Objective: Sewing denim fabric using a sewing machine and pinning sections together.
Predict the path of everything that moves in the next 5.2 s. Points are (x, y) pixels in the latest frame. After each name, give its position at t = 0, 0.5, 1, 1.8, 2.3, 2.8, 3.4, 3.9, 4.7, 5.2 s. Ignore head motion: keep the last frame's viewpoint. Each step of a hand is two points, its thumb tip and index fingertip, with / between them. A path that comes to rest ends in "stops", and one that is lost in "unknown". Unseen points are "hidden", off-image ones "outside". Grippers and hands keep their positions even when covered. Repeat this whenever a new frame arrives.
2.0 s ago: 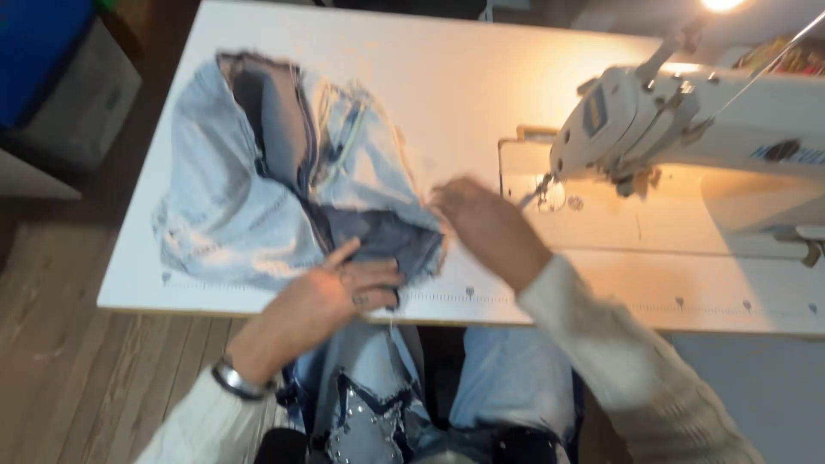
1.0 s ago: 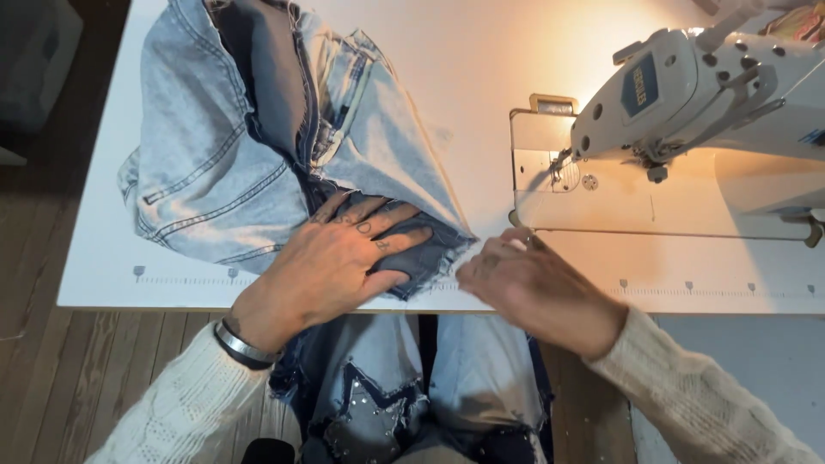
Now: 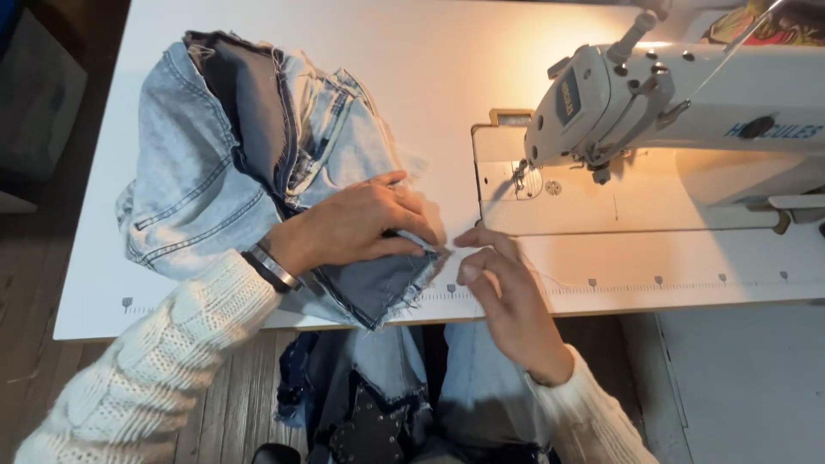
light blue denim garment with dark panels: (277, 180) (237, 180) (277, 186) outside outside outside outside (479, 454) (488, 438) (514, 426)
left hand: (417, 258)/(431, 244) (384, 254)/(399, 238) (256, 132)/(278, 118) outside outside outside outside/(474, 453) outside/(466, 455) outside outside
right hand: (462, 266)/(456, 281) (663, 359)/(663, 361) (487, 301)/(507, 262) (615, 287)/(597, 270) (710, 430)/(711, 450) outside outside outside outside/(616, 463) outside

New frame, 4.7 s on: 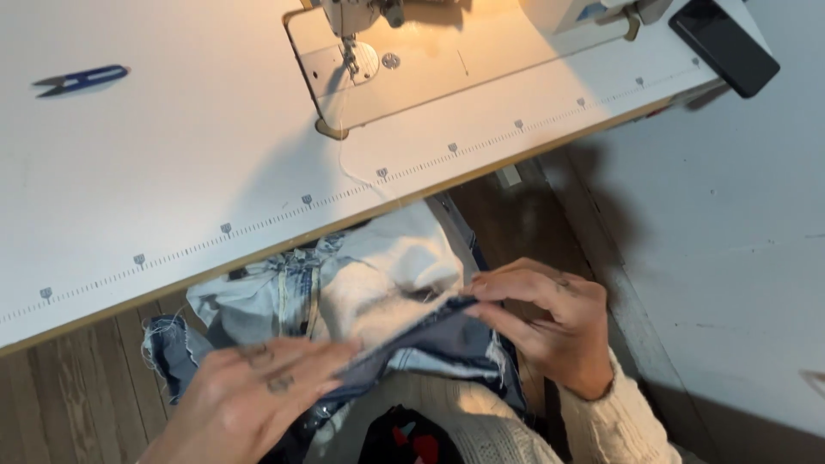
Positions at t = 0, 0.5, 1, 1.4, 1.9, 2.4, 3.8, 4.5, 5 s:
light blue denim garment with dark panels: (361, 316) (371, 293) (365, 288) (362, 292) (364, 294) (402, 321) (387, 305) (373, 271) (386, 267)
left hand: (323, 382)/(345, 353) (410, 345)/(420, 323) (410, 334)/(421, 309) (411, 343)/(424, 307) (405, 342)/(415, 313) (383, 310)/(392, 287) (364, 300)/(358, 274) (288, 247)/(301, 226) (292, 256)/(305, 246)
right hand: (467, 317)/(479, 291) (487, 322)/(473, 299) (489, 324)/(502, 322) (446, 363)/(449, 350) (466, 359)/(502, 288) (503, 298)/(504, 273) (483, 196)/(482, 189) (479, 183)/(457, 176) (473, 165)/(438, 178)

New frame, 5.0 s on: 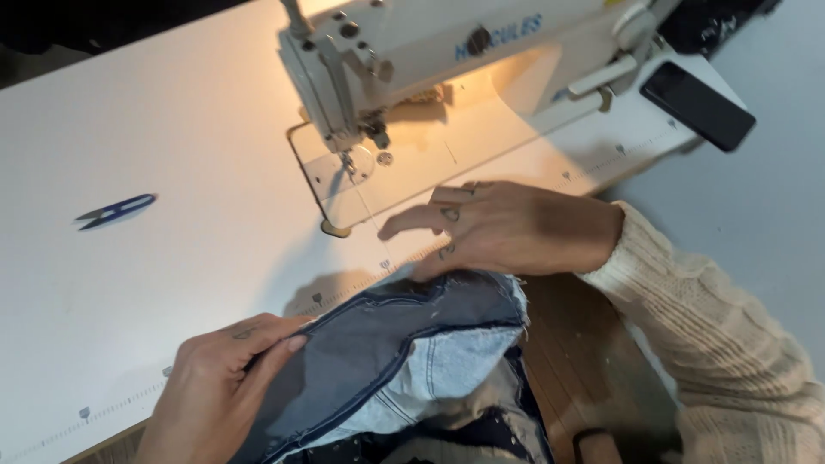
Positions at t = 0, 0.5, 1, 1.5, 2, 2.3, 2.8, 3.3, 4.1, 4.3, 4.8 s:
light blue denim garment with dark panels: (380, 361) (374, 358) (370, 354) (377, 355) (363, 353) (386, 352) (419, 348) (439, 359) (442, 360) (433, 361) (420, 362)
left hand: (292, 353)/(305, 340) (280, 360)/(299, 345) (277, 359)/(298, 335) (277, 368)/(299, 342) (256, 342)/(275, 316) (338, 311)/(326, 263) (418, 304)/(423, 291) (442, 316)/(463, 293) (449, 273)/(449, 274) (455, 259)/(452, 267) (456, 252)/(460, 258)
right hand: (455, 259)/(423, 274) (460, 250)/(440, 269) (471, 252)/(468, 251) (492, 263)/(482, 249) (490, 263)/(488, 211) (478, 266)/(477, 208) (460, 337)/(486, 267) (505, 340)/(504, 307) (515, 332)/(509, 305) stops

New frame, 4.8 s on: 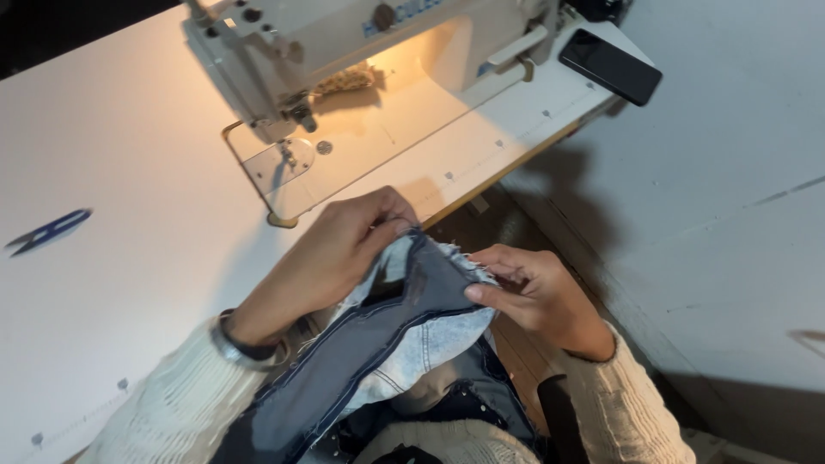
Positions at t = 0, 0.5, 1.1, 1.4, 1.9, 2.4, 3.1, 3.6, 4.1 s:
light blue denim garment with dark panels: (380, 335) (407, 334) (346, 375) (297, 407) (294, 402) (325, 390) (324, 379) (301, 400) (303, 398)
left hand: (403, 224)/(409, 230) (378, 332)/(357, 298) (260, 420)/(260, 410) (249, 456)/(237, 381) (272, 373)/(264, 358) (263, 360)/(279, 330) (338, 284)/(359, 268) (359, 293)/(364, 275) (367, 323)/(371, 259)
right hand: (472, 299)/(460, 272) (450, 268)/(446, 246) (427, 283)/(423, 272) (370, 309)/(368, 300) (384, 380)/(378, 279) (407, 359)/(414, 321) (423, 360)/(426, 341) (370, 324)/(384, 286) (387, 294)/(378, 279)

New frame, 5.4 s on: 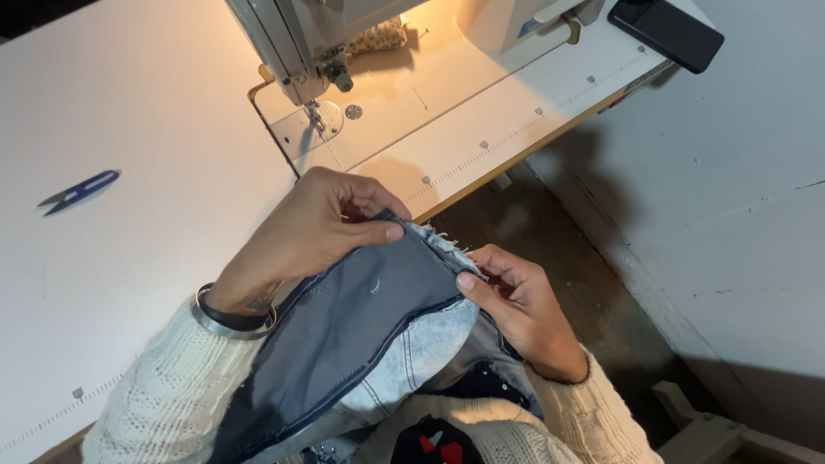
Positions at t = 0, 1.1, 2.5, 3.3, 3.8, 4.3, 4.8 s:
light blue denim garment with dark panels: (361, 335) (356, 348) (300, 417) (327, 424) (327, 419) (282, 416) (352, 367)
left hand: (400, 238)/(405, 225) (410, 241)/(416, 228) outside outside outside (427, 364)/(393, 333) (379, 380)/(370, 371)
right hand: (461, 283)/(448, 275) (478, 313)/(474, 315) (504, 266)/(501, 274) (475, 284)/(493, 314) (468, 297)/(466, 298) (466, 332)/(476, 321) (482, 315)/(495, 305)

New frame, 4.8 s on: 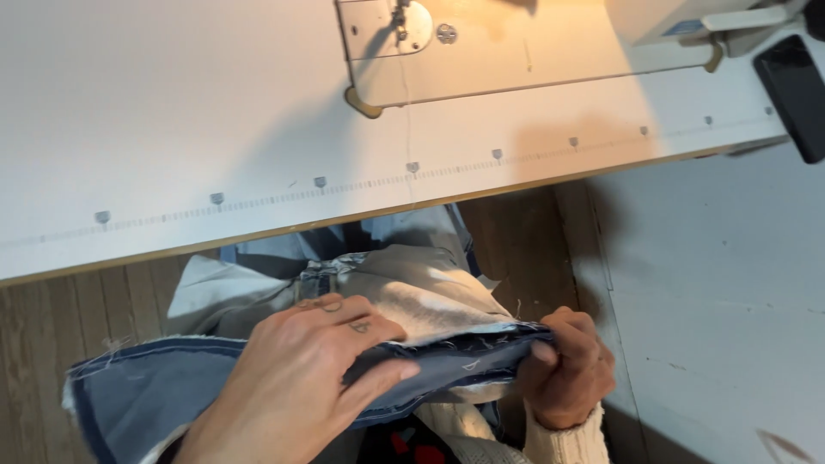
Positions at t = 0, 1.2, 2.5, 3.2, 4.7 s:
light blue denim garment with dark panels: (374, 335) (336, 358) outside outside (357, 325)
left hand: (410, 365)/(393, 346) (383, 386)/(382, 369) outside (189, 441)/(181, 419) (326, 354)/(324, 369)
right hand: (535, 333)/(547, 325) (481, 351)/(457, 331) outside (418, 370)/(410, 344) (452, 273)/(446, 266)

